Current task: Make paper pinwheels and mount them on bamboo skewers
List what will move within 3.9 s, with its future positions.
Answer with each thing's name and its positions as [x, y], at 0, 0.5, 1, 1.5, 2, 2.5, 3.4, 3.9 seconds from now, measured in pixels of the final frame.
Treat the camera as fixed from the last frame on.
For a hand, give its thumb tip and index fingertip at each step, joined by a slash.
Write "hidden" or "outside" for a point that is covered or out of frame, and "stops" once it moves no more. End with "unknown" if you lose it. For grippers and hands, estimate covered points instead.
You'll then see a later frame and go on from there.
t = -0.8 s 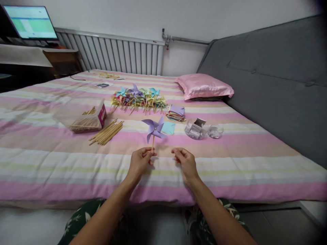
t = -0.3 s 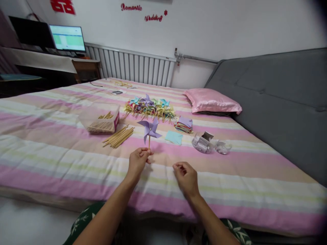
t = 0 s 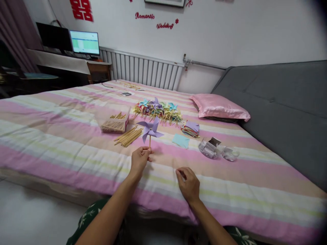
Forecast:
purple paper pinwheel on a bamboo skewer: [150, 131] [139, 133] [140, 138] [140, 137] [150, 100] [156, 99] stops
left hand: [152, 149]/[151, 150] [142, 151]/[142, 151] [142, 156]/[142, 156] [142, 156]/[142, 156] [148, 115]/[148, 117] [154, 106]/[154, 107] [155, 110]/[154, 111] [156, 109]/[154, 110]
right hand: [179, 172]/[178, 172] [179, 172]/[178, 174] [180, 172]/[178, 173] [176, 170]/[176, 171] [152, 142]/[149, 142] [153, 145]/[150, 144] stops

